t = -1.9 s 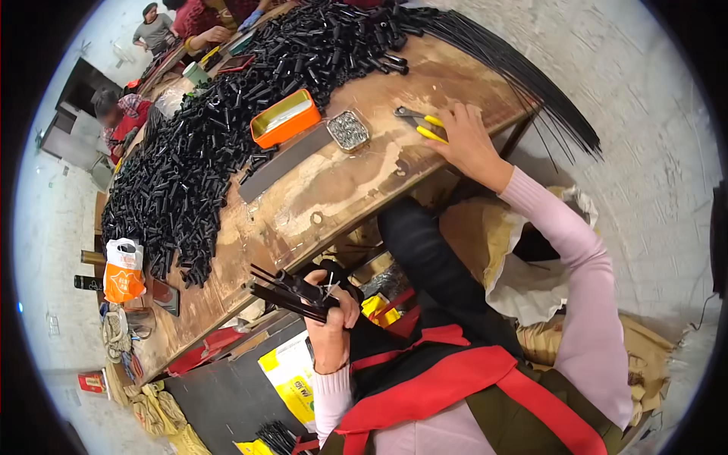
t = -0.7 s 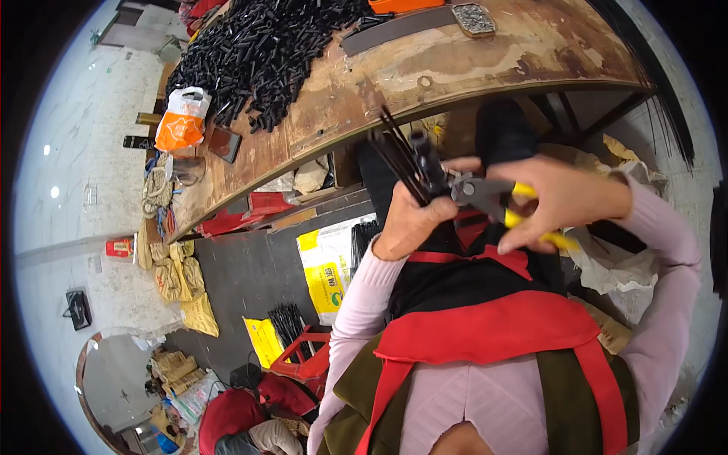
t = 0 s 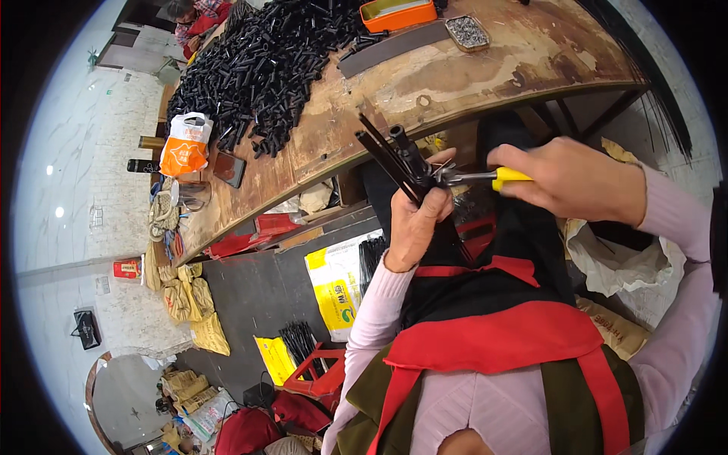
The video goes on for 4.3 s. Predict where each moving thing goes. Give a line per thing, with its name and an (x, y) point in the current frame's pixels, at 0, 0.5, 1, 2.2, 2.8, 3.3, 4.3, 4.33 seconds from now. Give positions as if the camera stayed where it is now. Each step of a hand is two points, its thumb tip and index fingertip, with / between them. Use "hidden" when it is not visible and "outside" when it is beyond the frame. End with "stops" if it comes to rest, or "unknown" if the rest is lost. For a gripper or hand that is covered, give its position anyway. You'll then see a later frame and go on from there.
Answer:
yellow-handled end-cutting pliers: (491, 176) (492, 193) (501, 200) (491, 163) (510, 195) (506, 197) (501, 187) (504, 194)
bundle of black umbrella ribs with runner: (423, 190) (424, 192) (431, 192) (431, 186) (439, 197) (433, 200) stops
left hand: (444, 185)/(450, 155) (443, 192)/(452, 168) (452, 190)/(456, 197) (450, 182)/(450, 183) (463, 201)/(463, 194) (460, 195)/(463, 165) (453, 196)/(457, 175) (454, 199)/(457, 177)
right hand: (517, 189)/(514, 163) (500, 187)/(527, 220) (510, 190)/(523, 226) (519, 169)/(480, 129) (522, 218)/(513, 179) (524, 230)/(514, 188) (514, 205)/(504, 173) (516, 214)/(504, 188)

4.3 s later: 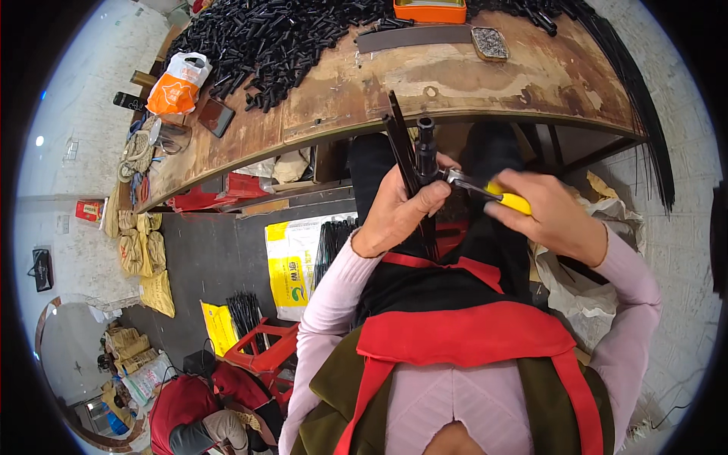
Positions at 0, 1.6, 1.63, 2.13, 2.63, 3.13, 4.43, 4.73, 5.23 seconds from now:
yellow-handled end-cutting pliers: (491, 193) (487, 41) (488, 37) (487, 43) (493, 32) (503, 32) (511, 187) (491, 183) (504, 203)
bundle of black umbrella ribs with runner: (419, 184) (403, 144) (403, 145) (402, 146) (402, 147) (397, 169) (440, 186) (426, 184) (410, 174)
left hand: (445, 185)/(450, 167) (424, 136)/(429, 130) (424, 137)/(429, 130) (421, 137)/(427, 129) (422, 138)/(428, 130) (420, 163)/(426, 151) (439, 177)/(472, 158) (425, 176)/(457, 159) (400, 157)/(446, 149)
right hand: (499, 215)/(492, 188) (497, 49)/(497, 45) (495, 47)/(496, 43) (496, 50)/(499, 44) (497, 44)/(496, 36) (488, 48)/(488, 55) (484, 183)/(481, 174) (468, 184)/(465, 165) (503, 214)/(506, 212)

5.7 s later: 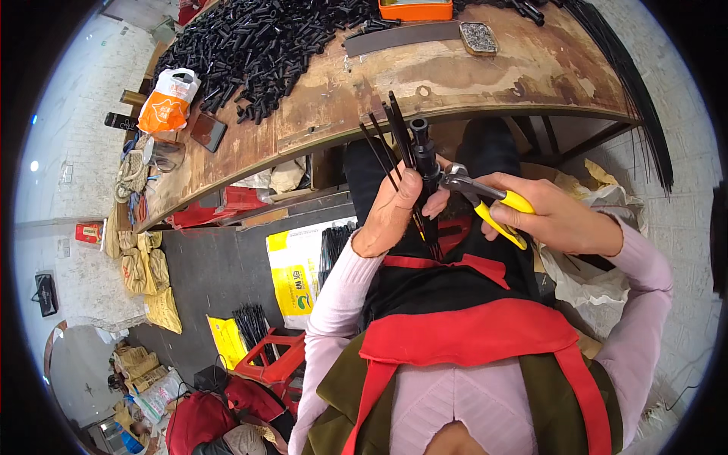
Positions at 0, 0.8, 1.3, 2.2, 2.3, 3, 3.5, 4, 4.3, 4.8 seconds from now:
yellow-handled end-cutting pliers: (487, 198) (498, 172) (495, 80) stops
bundle of black umbrella ribs with runner: (419, 182) (416, 174) (275, 174) (448, 187) (453, 189) (445, 203) (450, 209) (454, 200) (458, 193) (446, 156)
left hand: (408, 169)/(449, 169) (410, 155)/(454, 161) (200, 174)/(233, 137) (435, 162)/(451, 153) (444, 165)/(456, 156) (439, 183)/(437, 162) (448, 197)/(448, 187) (441, 189)/(445, 174) (452, 193)/(448, 181) (451, 146)/(439, 148)
right hand: (494, 208)/(475, 189) (508, 188)/(495, 172) (474, 204)/(459, 183) (456, 189)/(463, 174) (462, 181)/(468, 169) (447, 197)/(457, 177) (458, 209)/(475, 182) (459, 185)/(478, 162) (463, 188)/(482, 164) (470, 9)/(464, 2)

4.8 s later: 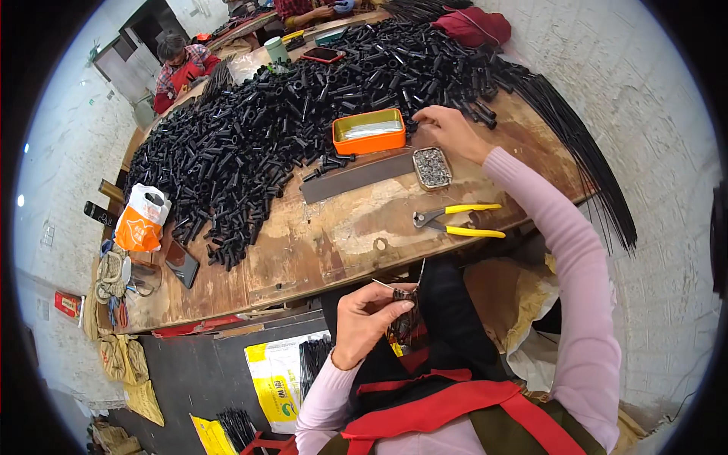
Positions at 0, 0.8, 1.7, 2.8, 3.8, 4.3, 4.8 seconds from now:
bundle of black umbrella ribs with runner: (404, 315) (422, 344) (421, 374) (440, 377) (448, 346) (377, 356) (355, 357)
black plastic umbrella top notch: (414, 123) (446, 288) (451, 334) (477, 335) (464, 315) (346, 328) (309, 325)
left hand: (408, 305)/(396, 308) (444, 338)/(448, 299) (442, 356)/(446, 334) (456, 348)/(461, 336) (458, 342)/(442, 330) (363, 346)/(326, 309) (332, 334)/(305, 313)
right hand: (422, 127)/(416, 119) (463, 296)/(447, 273) (463, 333)/(454, 325) (482, 349)/(485, 332) (470, 327)/(468, 303) (383, 342)/(377, 334) (356, 344)/(353, 336)

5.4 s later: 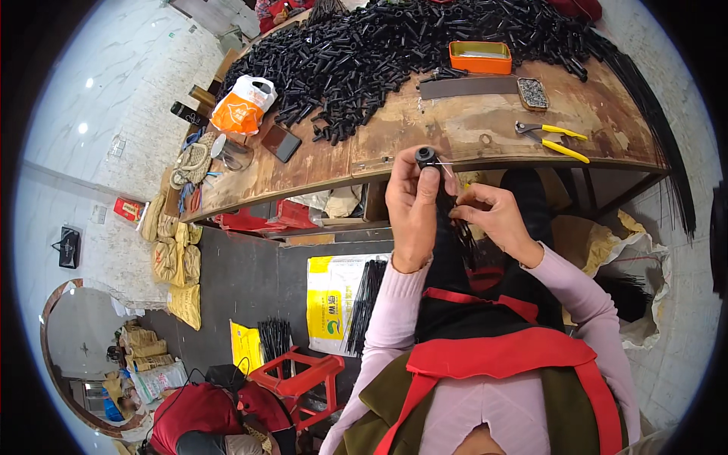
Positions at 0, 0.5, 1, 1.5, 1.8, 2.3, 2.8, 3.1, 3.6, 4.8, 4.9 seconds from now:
yellow-handled end-cutting pliers: (545, 135) (539, 130) (555, 124) (509, 217) (529, 232) (519, 200) (534, 244) (539, 217) (534, 208) (528, 220) (527, 218)
bundle of black umbrella ribs with runner: (455, 222) (458, 202) (471, 208) (467, 246) (470, 256) (478, 255) (484, 265) (489, 255) (488, 247) (491, 242) (491, 242)
black plastic umbrella top notch: (425, 157) (435, 147) (445, 163) (443, 197) (454, 208) (467, 213) (474, 236) (477, 218) (471, 208) stops
left hand: (433, 169)/(433, 152) (437, 146)/(438, 136) (469, 163)/(465, 163) (469, 199)/(468, 169) (476, 212)/(478, 187) (487, 221)/(489, 186) (500, 257)/(503, 217) (497, 232)/(503, 200) (494, 221)/(499, 200) (496, 221)/(494, 207) (496, 220)/(492, 207)
right hand: (452, 212)/(455, 210) (550, 156)/(548, 128) (559, 142)/(554, 137) (512, 229)/(489, 209) (543, 233)/(505, 200) (536, 209)/(499, 166) (542, 261)/(523, 222) (541, 244)/(542, 206) (542, 219)/(544, 188) (535, 239)/(529, 221) (535, 238)/(531, 223)

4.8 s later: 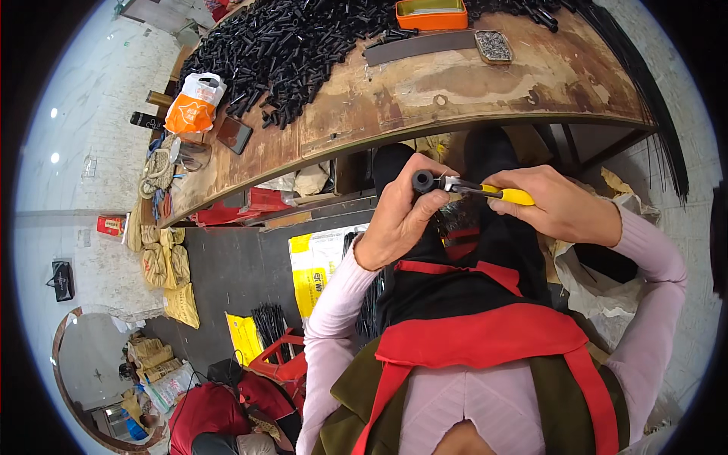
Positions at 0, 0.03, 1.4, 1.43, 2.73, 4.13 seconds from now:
yellow-handled end-cutting pliers: (483, 191) (482, 190) (491, 37) (492, 35) (511, 36) (492, 36)
bundle of black umbrella ribs with runner: (447, 216) (446, 216) (436, 178) (437, 180) (459, 176) (448, 178)
black plastic umbrella top notch: (423, 182) (422, 182) (417, 150) (417, 151) (454, 145) (437, 139)
left hand: (448, 194)/(449, 176) (448, 193)/(447, 176) (432, 151)/(438, 139) (433, 153)/(439, 140) (470, 144)/(472, 134) (440, 136)/(456, 130)
right hand: (500, 208)/(493, 188) (500, 208)/(495, 189) (498, 47)/(497, 40) stops

